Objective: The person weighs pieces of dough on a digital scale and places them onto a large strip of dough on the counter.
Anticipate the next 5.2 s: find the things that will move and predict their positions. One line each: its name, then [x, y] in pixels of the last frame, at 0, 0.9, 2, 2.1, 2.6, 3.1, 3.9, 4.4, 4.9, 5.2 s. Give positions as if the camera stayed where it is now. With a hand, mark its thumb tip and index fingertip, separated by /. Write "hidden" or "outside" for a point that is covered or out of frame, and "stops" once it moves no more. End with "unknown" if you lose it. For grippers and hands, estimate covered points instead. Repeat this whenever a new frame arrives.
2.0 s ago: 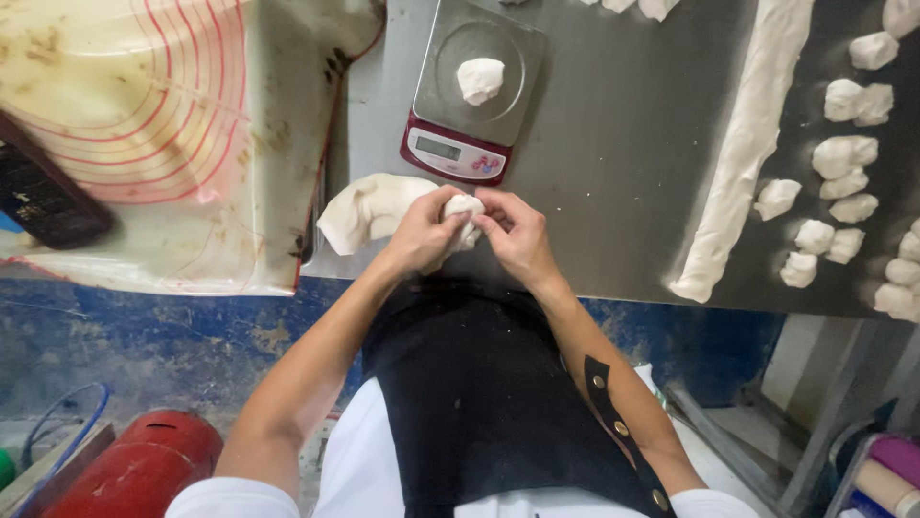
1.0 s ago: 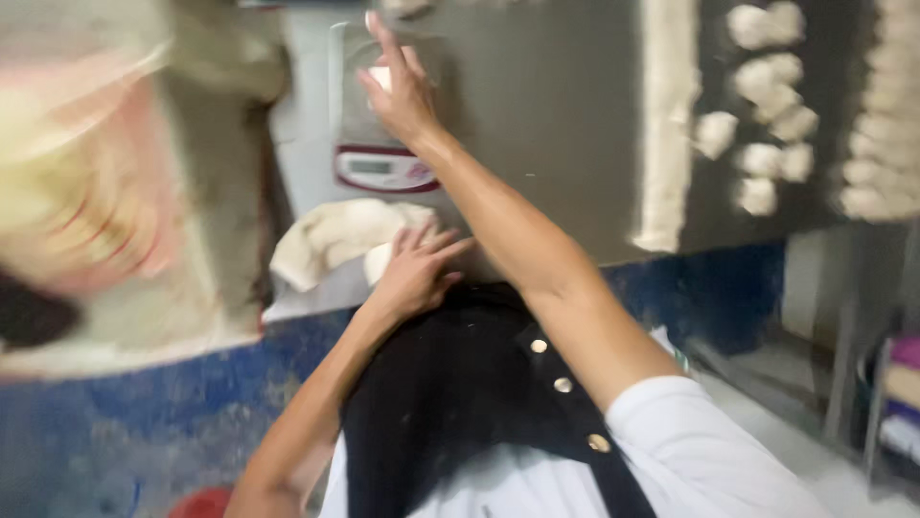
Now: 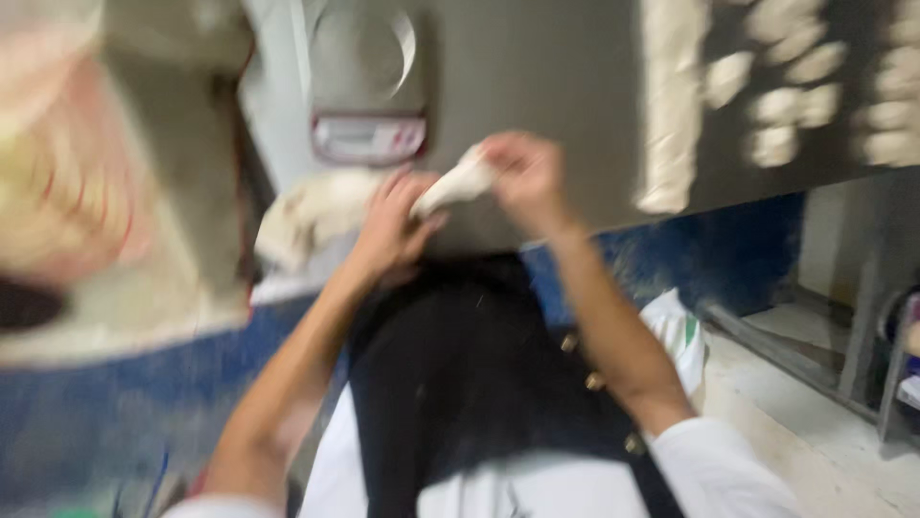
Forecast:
long thick piece of dough: [345, 201] [336, 216] [331, 222] [320, 229] [327, 215] [318, 217] [335, 211] [335, 217] [346, 213] [351, 216]
red digital kitchen scale: [368, 79] [368, 79] [368, 79] [368, 79] [368, 79] [368, 79] [368, 79] [438, 88] [461, 110] [461, 110]
small dough lump: hidden hidden [427, 350] [403, 323] [329, 81] [329, 81] [329, 81] [462, 62] [489, 94] [489, 94]
left hand: [443, 217]/[436, 182] [442, 211]/[431, 164] [464, 219]/[454, 221] [475, 232]/[466, 226] [406, 222]/[403, 206] [425, 224]/[417, 202] [386, 202]/[393, 203] [394, 213]/[403, 212] [448, 221]/[457, 224] [453, 225]/[453, 243]
right hand: [481, 157]/[475, 157] [447, 165]/[446, 172] [474, 314]/[457, 316] [470, 309]/[447, 289] [422, 224]/[414, 207] [423, 208]/[425, 203] [389, 148]/[395, 89] [432, 141]/[416, 86] [447, 236]/[441, 206] [454, 239]/[453, 218]

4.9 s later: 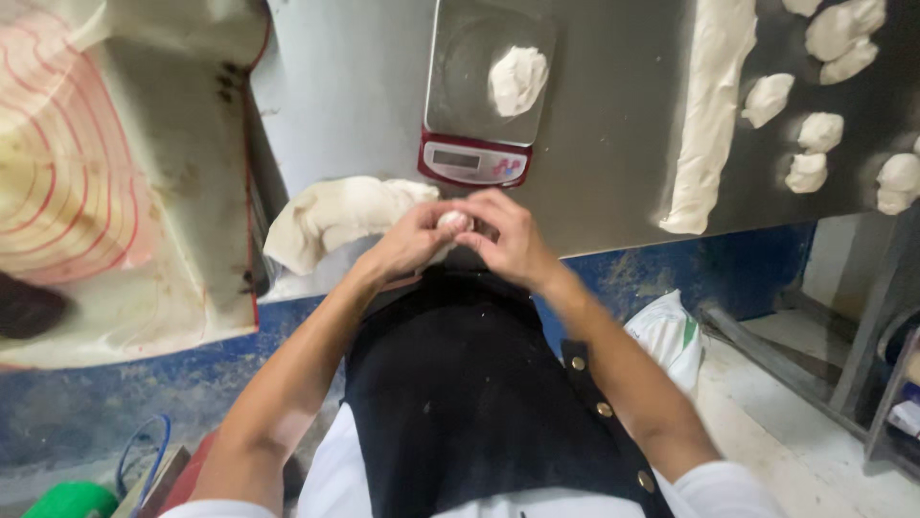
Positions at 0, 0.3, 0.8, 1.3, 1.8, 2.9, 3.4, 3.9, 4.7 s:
long thick piece of dough: [359, 206] [366, 209] [353, 221] [357, 222] [328, 227] [359, 208] [373, 224] [365, 203] [331, 204]
left hand: [464, 219]/[474, 221] [469, 223]/[467, 240] [478, 237]/[476, 235] [464, 204]/[467, 212] [506, 291]/[524, 225] [427, 228]/[423, 223] [403, 233]/[401, 182] [366, 185]/[379, 190] [483, 236]/[481, 195]
right hand: [463, 236]/[459, 206] [470, 240]/[470, 217] [559, 101]/[573, 57] [468, 228]/[464, 201] [550, 91]/[538, 59] [674, 119]/[696, 110] [458, 239]/[460, 218] [456, 194]/[450, 166] [471, 195]/[480, 176]

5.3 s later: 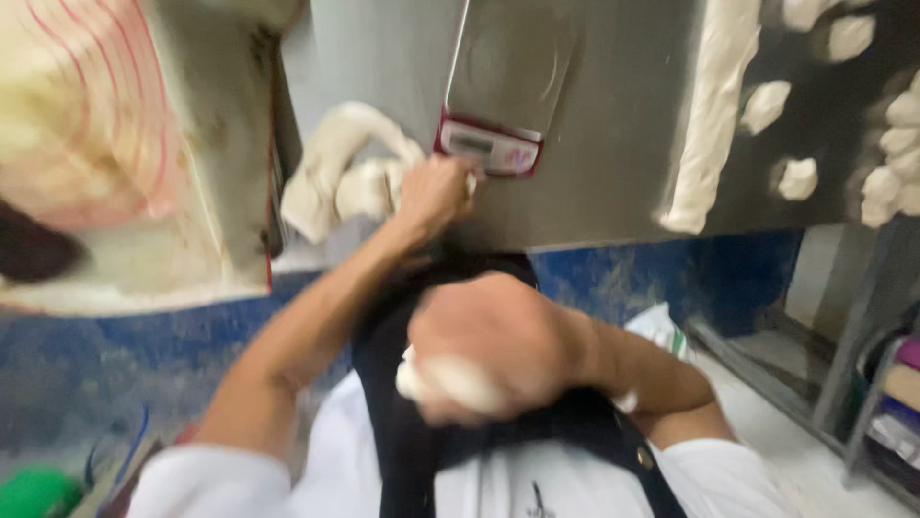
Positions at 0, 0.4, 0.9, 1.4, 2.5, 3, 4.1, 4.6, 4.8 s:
long thick piece of dough: [352, 158] [363, 157] [373, 148] [373, 148] [373, 148] [387, 140] [335, 174] [333, 158] [327, 160]
small dough lump: [448, 380] [515, 53] [515, 53] [496, 60] [590, 55] [590, 55] [681, 99] hidden hidden
left hand: [470, 184]/[466, 181] [464, 205]/[471, 158] [650, 435]/[665, 418] [491, 111]/[490, 41] [542, 154]/[536, 183] [462, 177]/[463, 161] [463, 191]/[452, 195] [402, 204]/[412, 166] [397, 175]/[398, 165]
right hand: [468, 375]/[459, 341] [515, 169]/[518, 144] [565, 145]/[565, 134] [511, 69]/[518, 50] [546, 169]/[551, 138] [714, 193]/[732, 147] [714, 99]/[695, 85] [451, 208]/[452, 175] [442, 157]/[442, 146]

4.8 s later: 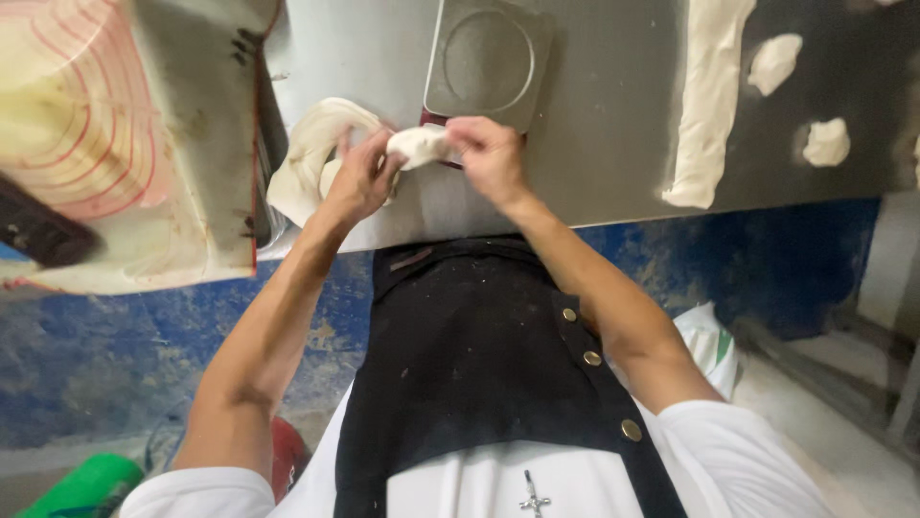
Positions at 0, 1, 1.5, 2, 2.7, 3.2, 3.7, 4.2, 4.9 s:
long thick piece of dough: [328, 147] [335, 155] [340, 129] [317, 155] [319, 164] [336, 135] [336, 140] [318, 157] [334, 147]
small dough lump: hidden hidden [504, 20] [506, 64] stops
left hand: [402, 162]/[403, 152] [484, 151]/[482, 145] [316, 14]/[286, 10] [371, 197]/[369, 153] [465, 221]/[480, 190] [454, 202]/[451, 191] [475, 201]/[473, 173] [453, 195]/[457, 187] [448, 180]/[455, 200]
right hand: [445, 141]/[445, 131] [489, 142]/[487, 148] [476, 80]/[482, 31] [389, 177]/[378, 145] [513, 156]/[509, 142] [466, 199]/[462, 178] [480, 183]/[480, 176] [476, 166]/[475, 166] [451, 186]/[449, 169]

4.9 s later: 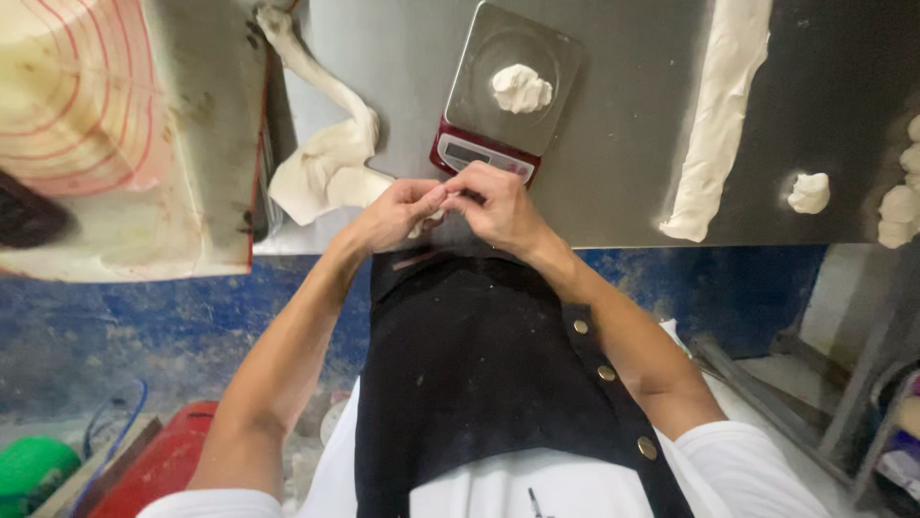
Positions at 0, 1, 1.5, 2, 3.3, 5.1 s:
long thick piece of dough: [331, 158] [333, 153] [316, 156] [371, 151] [346, 152] [361, 132]
small dough lump: [520, 88] [606, 33] outside outside hidden hidden
small dough lump: hidden hidden hidden [482, 188] [820, 74] [820, 74]
left hand: [443, 194]/[448, 214] [390, 225]/[403, 178] [383, 218]/[394, 182] [468, 226]/[473, 196] [457, 198]/[457, 187] [444, 232]/[458, 196]
right hand: [448, 203]/[447, 185] outside [447, 218]/[441, 180] [475, 182]/[472, 167] [467, 200]/[469, 183] unknown

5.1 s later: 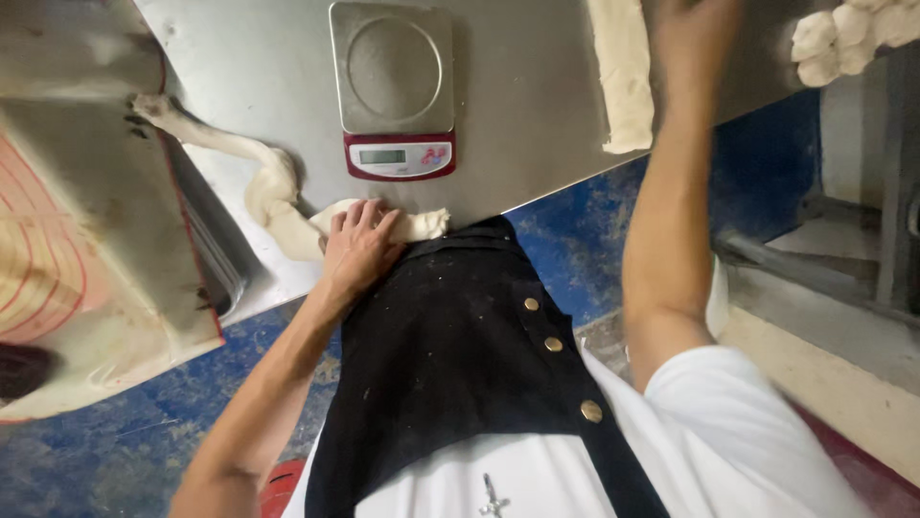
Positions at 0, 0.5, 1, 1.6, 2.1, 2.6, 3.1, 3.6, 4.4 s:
long thick piece of dough: [273, 194] [266, 204] [268, 211] [257, 214] [260, 218] [259, 210] [255, 218] stops
small dough lump: hidden hidden [398, 182] [377, 337] [376, 82] [376, 82] [391, 75] [402, 102] [370, 93]
left hand: [394, 254]/[394, 216] [384, 232]/[386, 219] [400, 224]/[397, 196] [405, 214]/[398, 199] [393, 212]/[389, 202] [413, 213]/[410, 203] [401, 142]/[375, 93] [407, 101]/[382, 21] [407, 131]/[420, 152]

